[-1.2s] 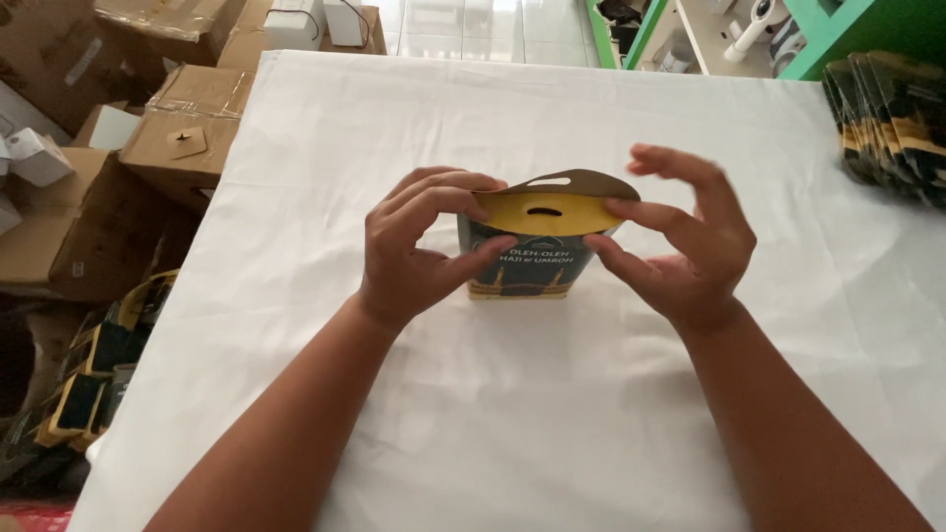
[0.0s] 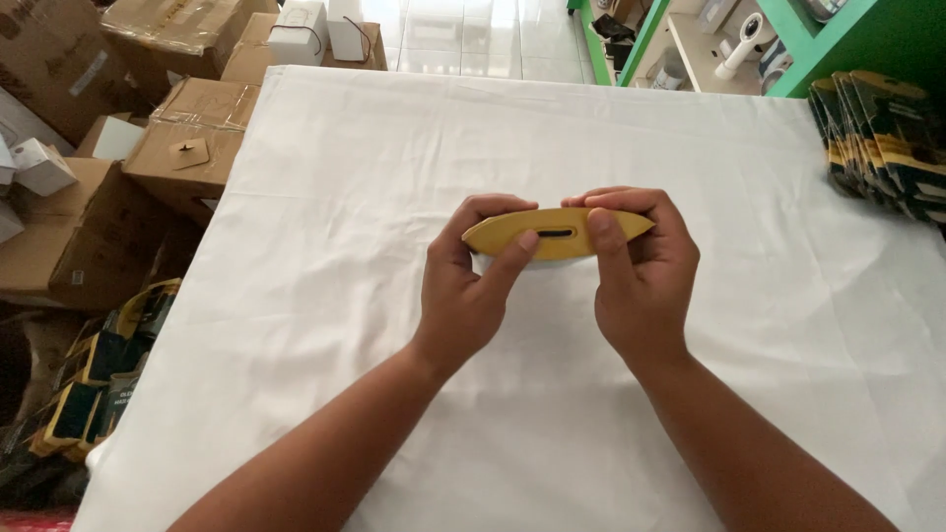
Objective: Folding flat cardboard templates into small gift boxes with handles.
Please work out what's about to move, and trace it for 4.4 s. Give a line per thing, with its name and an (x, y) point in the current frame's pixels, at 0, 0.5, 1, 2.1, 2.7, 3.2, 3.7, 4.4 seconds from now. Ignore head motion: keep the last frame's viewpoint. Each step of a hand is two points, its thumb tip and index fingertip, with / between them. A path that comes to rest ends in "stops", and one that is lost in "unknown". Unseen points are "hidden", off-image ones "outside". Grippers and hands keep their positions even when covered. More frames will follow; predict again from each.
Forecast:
dark green and yellow gift box with cord handle: (556, 238) (544, 252) (532, 252) (530, 255) (531, 260) (541, 261) (543, 259) (526, 218)
left hand: (534, 238)/(531, 213) (528, 238)/(520, 230) (483, 206)/(513, 234) (545, 276)/(513, 224) (550, 283)/(526, 233) (536, 281)/(531, 231) (517, 256)/(519, 204) (550, 241)/(535, 212)
right hand: (604, 210)/(588, 210) (579, 218)/(572, 232) (578, 211)/(560, 233) (570, 209)/(561, 227) (556, 237)/(561, 243) (599, 254)/(561, 200) (637, 193)/(666, 122) (558, 224)/(560, 181)

